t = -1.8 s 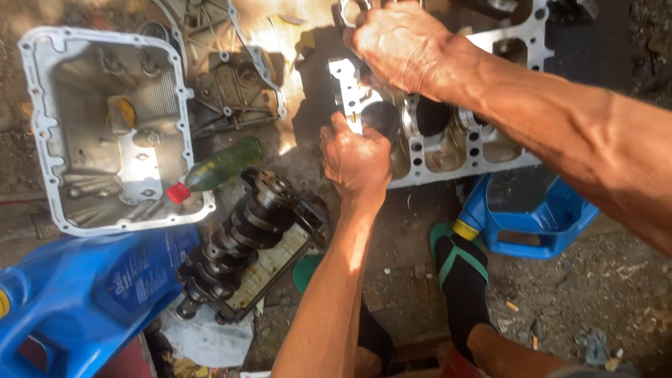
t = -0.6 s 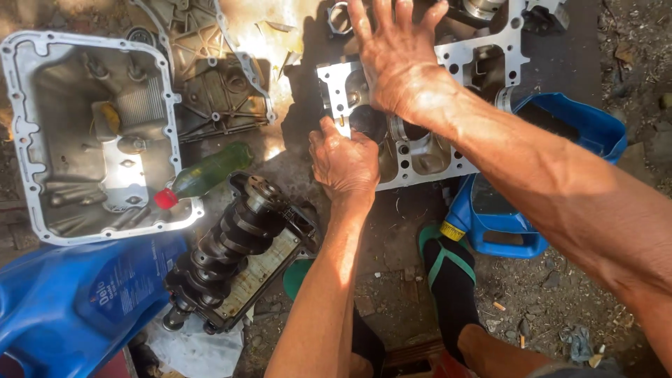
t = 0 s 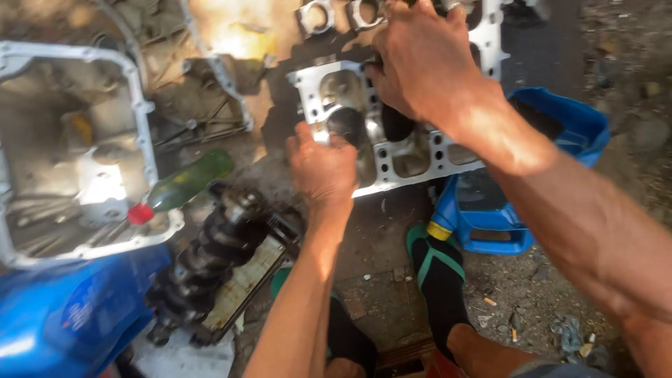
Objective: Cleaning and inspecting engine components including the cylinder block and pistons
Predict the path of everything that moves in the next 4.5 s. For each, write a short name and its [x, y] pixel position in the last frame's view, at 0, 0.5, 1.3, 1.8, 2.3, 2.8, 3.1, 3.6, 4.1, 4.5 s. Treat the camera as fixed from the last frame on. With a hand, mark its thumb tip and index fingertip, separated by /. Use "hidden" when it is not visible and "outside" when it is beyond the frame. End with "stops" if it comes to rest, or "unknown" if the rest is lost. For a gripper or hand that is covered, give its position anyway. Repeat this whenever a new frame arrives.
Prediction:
dark gray sandpaper sheet: hidden hidden [308, 182] [318, 177] [317, 129] [306, 69] [292, 74] [276, 76] [317, 114] [320, 136]
small pale sandpaper scrap: hidden [326, 146] hidden hidden hidden hidden hidden hidden [265, 176] [289, 183]
left hand: [332, 137]/[310, 127] [349, 138]/[335, 128] [293, 136]/[293, 123] [291, 142]/[304, 129] [301, 145]/[315, 135] [324, 145]/[315, 134] [318, 135]/[319, 136] [314, 135]/[310, 131] [282, 165]/[274, 150] [337, 174]/[322, 132]
right hand: [389, 67]/[401, 39] [540, 153]/[545, 142] [317, 185]/[320, 191] [327, 176]/[346, 183] [329, 135]/[332, 136] [323, 69]/[334, 76] [309, 72]/[327, 82] [286, 77]/[313, 85] [322, 124]/[336, 137] [329, 153]/[319, 154]

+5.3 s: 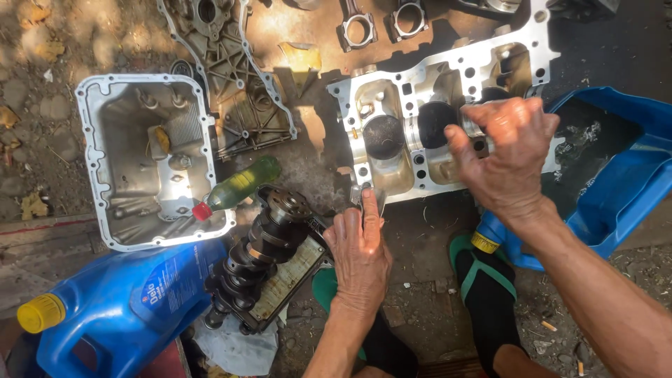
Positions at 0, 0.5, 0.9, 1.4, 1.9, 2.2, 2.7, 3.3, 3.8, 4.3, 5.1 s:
dark gray sandpaper sheet: [478, 142] [468, 126] [493, 202] [454, 177] [351, 194] [347, 188] [364, 143] [392, 210] [353, 136] [354, 128] [358, 140]
small pale sandpaper scrap: [368, 196] [358, 175] [406, 226] [380, 195] [330, 176] [324, 173] [313, 167] hidden hidden hidden hidden
left hand: [379, 211]/[369, 181] [371, 201]/[364, 166] [401, 250]/[401, 222] [382, 204]/[371, 173] [327, 169]/[329, 155] [332, 169]/[336, 153] [321, 172]/[317, 151] [393, 209]/[383, 191] [374, 158]/[348, 150] [388, 166]/[362, 154] [354, 151]/[354, 159]
right hand: [444, 125]/[462, 109] [431, 126]/[460, 120] [449, 192]/[461, 186] [456, 183]/[458, 174] [362, 173]/[371, 188] [359, 181]/[369, 191] [370, 143]/[376, 151] [391, 209]/[386, 203] [370, 130]/[363, 130] [371, 130]/[368, 134] [370, 145]/[371, 142]

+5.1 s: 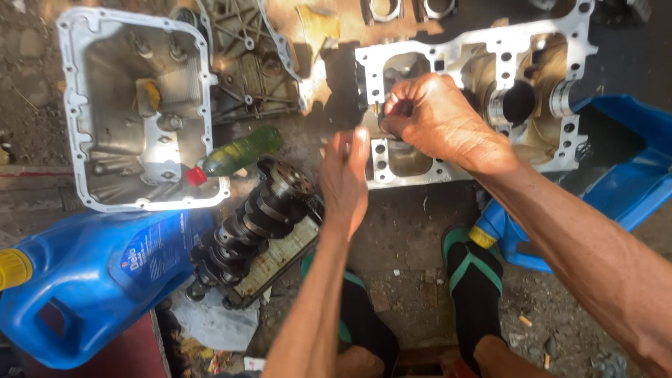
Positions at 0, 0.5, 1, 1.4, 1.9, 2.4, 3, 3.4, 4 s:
left hand: [370, 133]/[365, 141] [371, 133]/[356, 148] [369, 135]/[361, 146] [378, 124]/[358, 131] [375, 112]/[347, 124] [368, 102]/[344, 117] [383, 105]/[352, 122] [376, 115]/[355, 134] [383, 116]/[358, 138]
right hand: [387, 128]/[388, 124] [394, 134]/[382, 120] [390, 127]/[396, 139] [400, 124]/[384, 135] [419, 113]/[399, 112] [418, 116]/[401, 113] [420, 115]/[403, 114] [421, 113]/[406, 114] [431, 104]/[423, 112]

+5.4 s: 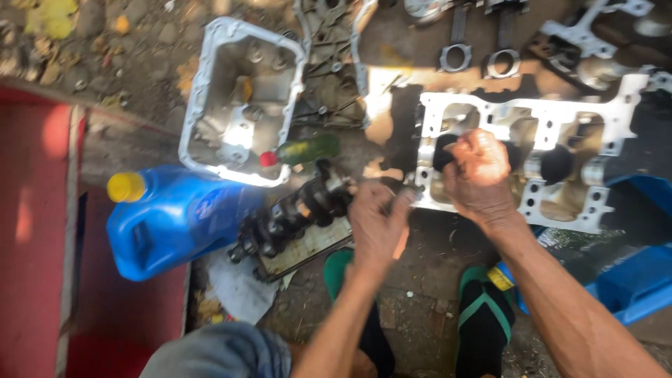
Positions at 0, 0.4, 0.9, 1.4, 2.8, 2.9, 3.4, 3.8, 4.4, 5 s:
dark gray sandpaper sheet: hidden hidden [620, 284] hidden hidden hidden hidden hidden [533, 213] [508, 157]
small pale sandpaper scrap: [404, 195] hidden hidden hidden hidden hidden hidden hidden [628, 238] hidden
left hand: [409, 194]/[403, 200] [322, 242]/[328, 256] [594, 282]/[594, 295] [598, 252]/[571, 278] [494, 188]/[490, 203] [526, 176]/[524, 189] [519, 168]/[512, 168] [519, 156]/[507, 168] [522, 222]/[525, 214] [494, 161]/[497, 158]
right hand: [453, 163]/[449, 155] [457, 156]/[449, 145] [579, 276]/[579, 239] [635, 242]/[655, 217] unknown

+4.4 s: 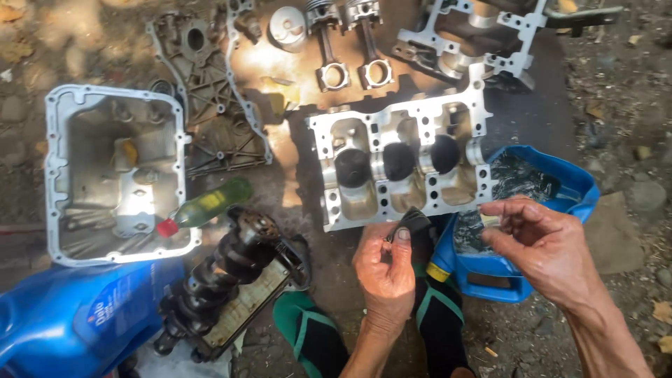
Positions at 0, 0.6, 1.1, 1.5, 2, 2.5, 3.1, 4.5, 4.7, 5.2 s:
dark gray sandpaper sheet: [411, 224] [375, 180] [318, 127] [315, 119] [314, 122] [389, 100] [387, 125] hidden [551, 184] [473, 120]
left hand: [404, 234]/[406, 226] [368, 185]/[370, 181] [298, 149]/[316, 157] [314, 172]/[306, 173] [335, 170]/[321, 165] [335, 171]/[324, 169] [337, 168]/[324, 166] [343, 171]/[330, 171] [342, 169]/[329, 168] [344, 171]/[331, 174]
right hand: [490, 238]/[487, 211] [388, 218]/[382, 206] [312, 124]/[322, 132] [316, 122]/[322, 119] [333, 129]/[340, 133] [381, 105]/[389, 107] [387, 128]/[390, 121] [526, 203]/[530, 197] [547, 197]/[550, 190] [472, 131]/[471, 110]

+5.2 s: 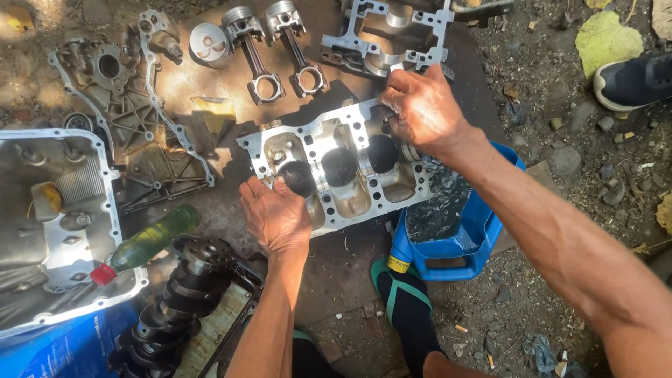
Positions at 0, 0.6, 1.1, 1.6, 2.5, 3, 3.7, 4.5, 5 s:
dark gray sandpaper sheet: [391, 109] [474, 100] [383, 111] [376, 103] [422, 149] [446, 173] hidden hidden hidden
left hand: [279, 178]/[267, 184] [279, 180]/[267, 181] [276, 177]/[266, 181] [277, 178]/[263, 177] [278, 177]/[265, 178] [277, 179]/[263, 179] [281, 181]/[266, 181] [275, 183]/[257, 186] [254, 286]/[200, 281]
right hand: [392, 120]/[387, 101] [451, 92]/[459, 106] [382, 116]/[381, 102] [380, 107]/[386, 100] [429, 194]/[435, 188] [453, 180]/[440, 167] [380, 244]/[391, 185] [332, 233]/[334, 212] [343, 261]/[340, 195]

